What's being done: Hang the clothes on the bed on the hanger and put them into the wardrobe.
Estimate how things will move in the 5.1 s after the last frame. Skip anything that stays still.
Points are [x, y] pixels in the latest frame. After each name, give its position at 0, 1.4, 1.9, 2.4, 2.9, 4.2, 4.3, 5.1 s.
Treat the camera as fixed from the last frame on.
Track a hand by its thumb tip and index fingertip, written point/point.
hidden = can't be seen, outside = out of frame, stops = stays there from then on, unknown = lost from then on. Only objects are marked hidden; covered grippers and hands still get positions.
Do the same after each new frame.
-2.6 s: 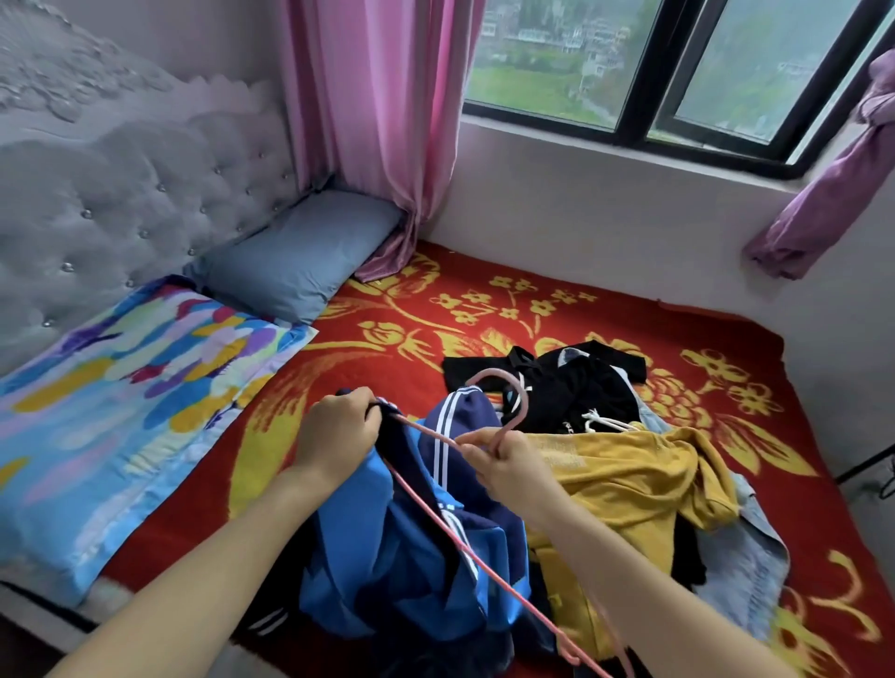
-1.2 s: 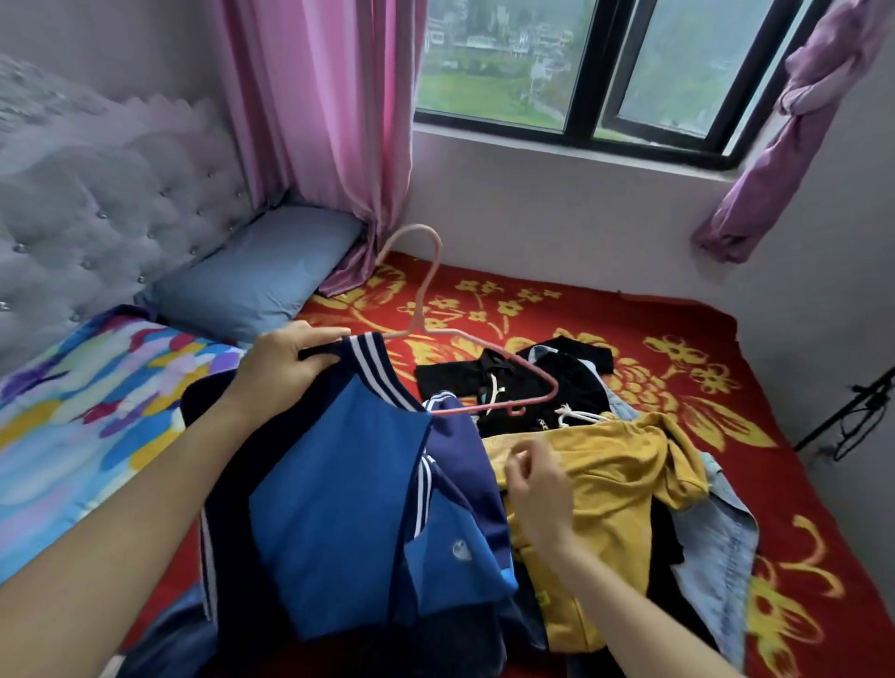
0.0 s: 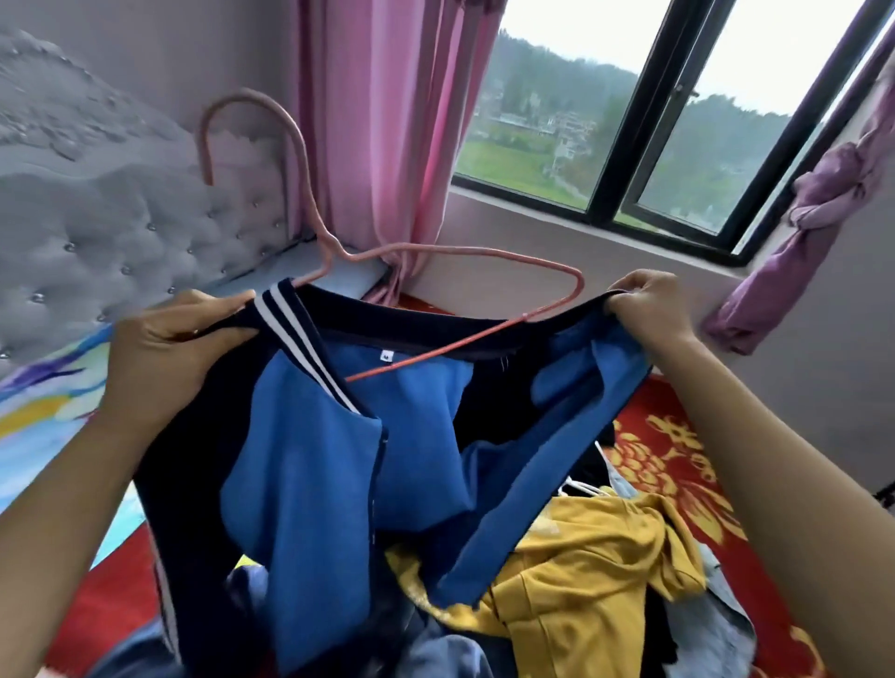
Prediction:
blue and navy jacket: [364, 468] [417, 441] [435, 439] [454, 439] [363, 426] hidden hidden hidden
pink hanger: [343, 266] [426, 235] [480, 204] [523, 205] [370, 120] hidden hidden hidden
left hand: [255, 329]/[252, 283] [314, 256]/[296, 209] [372, 225]/[377, 170] [362, 241]/[382, 213] [162, 160]/[144, 110] unknown
right hand: [603, 301]/[598, 293] [584, 308]/[580, 334] [590, 273]/[623, 298] [625, 273]/[670, 305] [511, 213]/[547, 246] unknown

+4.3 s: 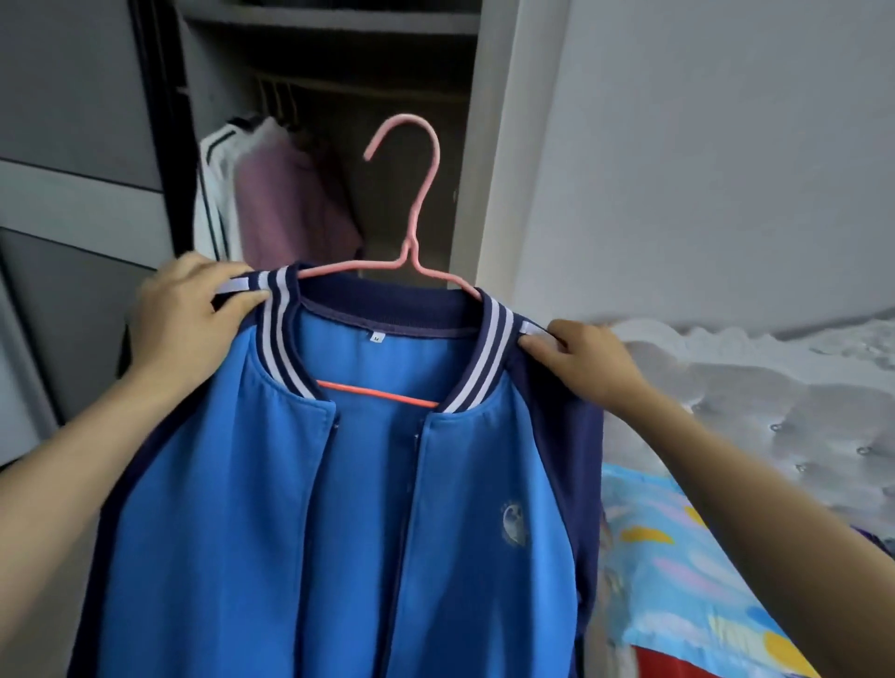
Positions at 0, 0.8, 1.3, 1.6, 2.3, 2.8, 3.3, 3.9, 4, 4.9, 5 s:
blue and navy jacket: [357, 489] [263, 394] [325, 323] [338, 308] [307, 194] [269, 159] [267, 160] [279, 179] [281, 182] [269, 169] [269, 169]
pink hanger: [408, 266] [284, 268] [344, 245] [343, 235] [318, 146] [297, 102] [283, 104] [288, 113] stops
left hand: [254, 286]/[243, 268] [211, 280]/[211, 271] [270, 257]/[270, 236] [265, 234]/[265, 218] [257, 167]/[247, 138] [244, 145]/[256, 130] [231, 142]/[253, 127] [251, 149]/[270, 138] [247, 147]/[270, 138] [350, 166]/[369, 165] [368, 178]/[379, 172]
right hand: [520, 335]/[564, 357] [315, 292]/[327, 316] [377, 273]/[374, 286] [371, 261]/[370, 273] [350, 168]/[352, 175] [322, 117]/[334, 121] [309, 118]/[311, 121] [306, 130]/[307, 135] [305, 120]/[320, 133] [450, 155]/[463, 144] [461, 174]/[472, 160]

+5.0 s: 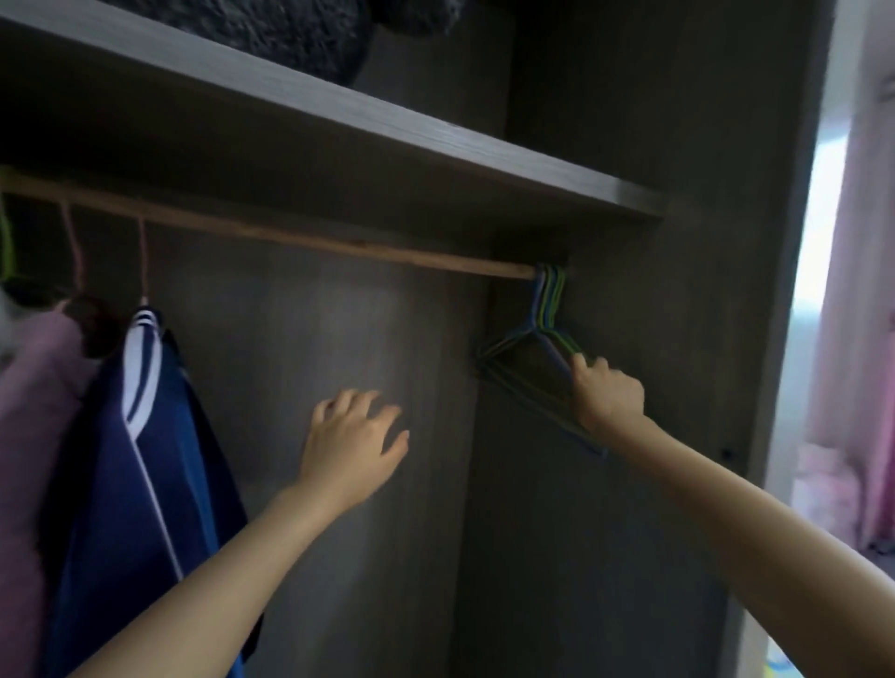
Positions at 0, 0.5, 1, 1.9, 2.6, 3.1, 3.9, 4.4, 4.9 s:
blue wire hanger: [543, 350] [543, 349] [514, 331] [487, 518] outside hidden hidden hidden hidden
left hand: [410, 423]/[402, 398] [397, 455]/[394, 430] [388, 466]/[372, 417] [414, 568]/[394, 495] outside outside outside unknown
right hand: [575, 390]/[578, 365] [609, 379]/[607, 369] [603, 395]/[593, 369] [652, 576]/[646, 561] outside unknown

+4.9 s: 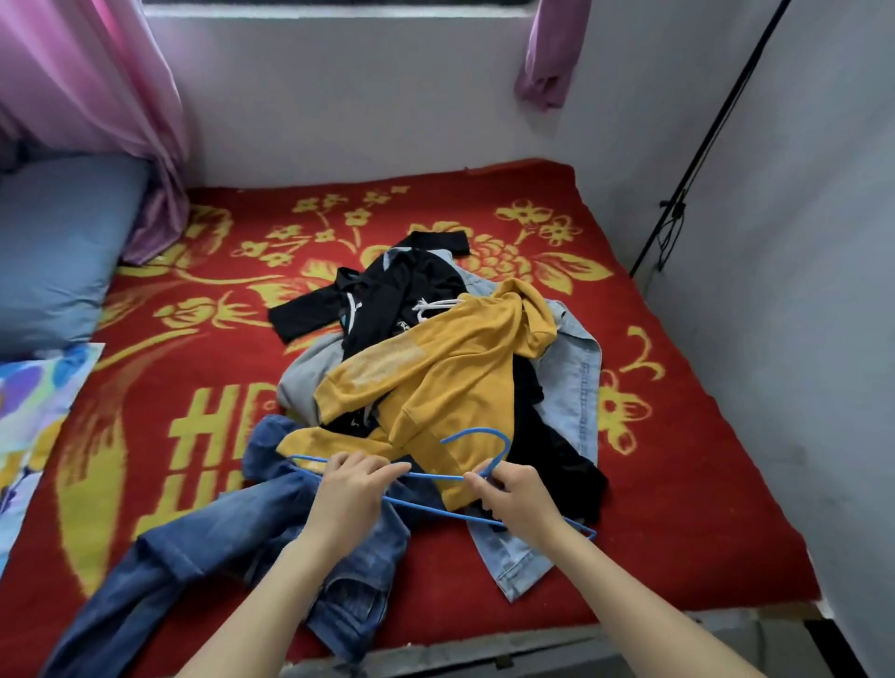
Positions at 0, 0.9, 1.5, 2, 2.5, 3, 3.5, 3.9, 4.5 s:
blue wire hanger: [450, 489] [592, 396] [577, 343] [561, 333] [570, 406] [628, 265] [554, 247] [526, 346] [404, 250]
yellow hoodie: [434, 380] [434, 380] [434, 380] [454, 380] [453, 376] [438, 354] [434, 349] [385, 360] [354, 344]
left hand: [369, 497]/[403, 477] [446, 399]/[442, 367] [463, 403]/[447, 376] [465, 405]/[447, 381] [462, 405]/[442, 384] [506, 352]/[476, 288] [438, 270]/[447, 257] [351, 253]/[350, 234] [279, 239]/[247, 223]
right hand: [465, 474]/[470, 493] [579, 377]/[592, 373] [557, 345]/[558, 359] [542, 348]/[547, 351] [563, 366]/[574, 376] [576, 205]/[594, 213] [471, 137]/[489, 150] [473, 313]/[514, 307] [394, 270]/[405, 255]

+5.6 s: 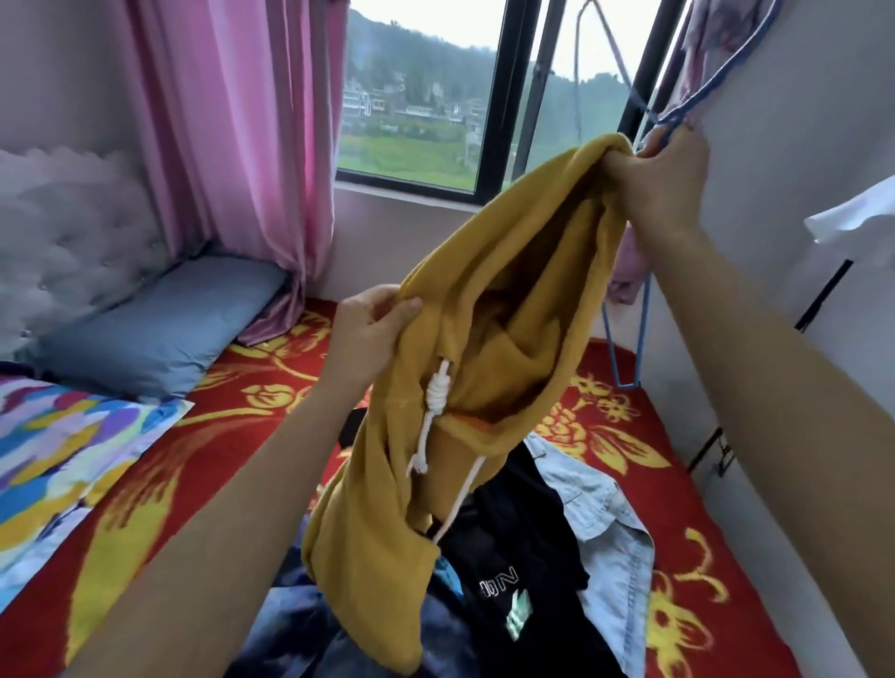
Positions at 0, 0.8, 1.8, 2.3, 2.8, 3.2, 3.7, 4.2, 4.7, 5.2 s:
blue wire hanger: [636, 168] [462, 536] [408, 470] [425, 387] [452, 412] [449, 434] [458, 455] [508, 405] [542, 402] [503, 540]
yellow hoodie: [454, 384] [348, 598] [295, 564] [340, 566] [378, 569] [360, 567] [374, 578] [363, 515] [388, 496] [388, 604]
left hand: [421, 298]/[426, 293] [294, 520]/[293, 520] [190, 470]/[182, 470] [260, 472]/[246, 458] [338, 517]/[358, 516] [378, 590]/[362, 587] [441, 627]/[428, 592] [318, 472]/[340, 435] [347, 421]/[366, 408] [361, 629]/[354, 576]
right hand: [603, 155]/[639, 151] [428, 506]/[446, 496] [391, 484]/[397, 469] [418, 429]/[430, 410] [446, 439]/[456, 421] [445, 479]/[454, 463] [454, 487]/[462, 474] [487, 441]/[517, 434] [516, 445]/[546, 435] [499, 516]/[513, 555]

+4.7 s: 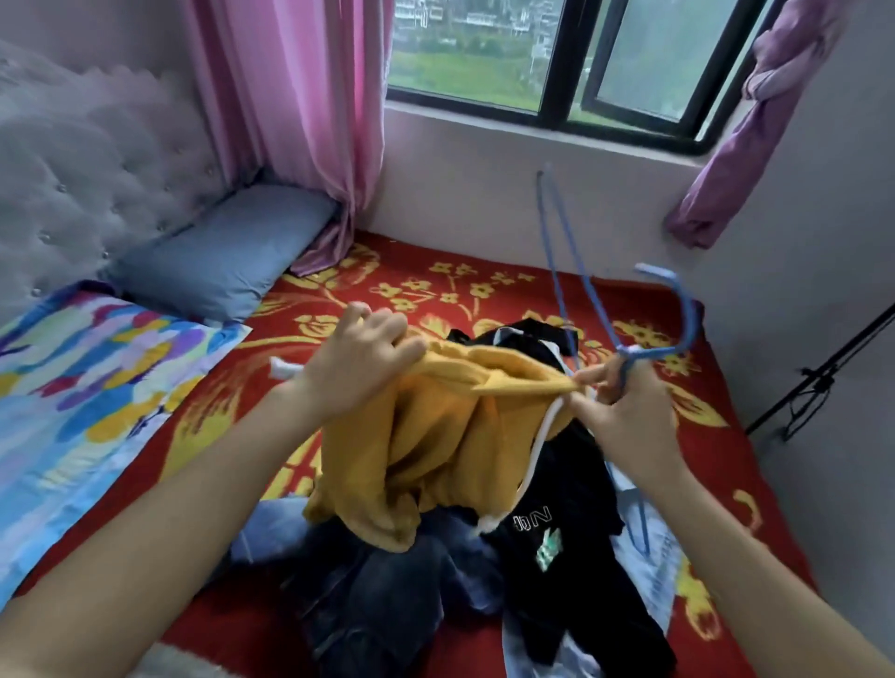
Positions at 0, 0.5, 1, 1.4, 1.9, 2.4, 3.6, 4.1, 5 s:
blue wire hanger: [601, 350] [542, 485] [566, 486] [604, 457] [540, 472] [483, 447] [656, 370] [593, 435] [470, 370]
yellow hoodie: [427, 433] [423, 530] [431, 545] [441, 538] [417, 559] [403, 538] [486, 406] [441, 497] [390, 475]
left hand: [388, 355]/[407, 343] [397, 550]/[392, 501] [435, 500]/[405, 505] [459, 477]/[427, 475] [450, 482]/[419, 478] [443, 430]/[405, 453] [421, 321]/[425, 309] [450, 390]/[453, 348] [393, 375]/[389, 378]
right hand: [565, 394]/[602, 386] [540, 462]/[551, 500] [566, 441]/[561, 469] [618, 404]/[641, 449] [555, 418]/[569, 468] [474, 392]/[507, 431] [698, 340]/[720, 373] [616, 395]/[640, 424] [518, 469]/[510, 470]

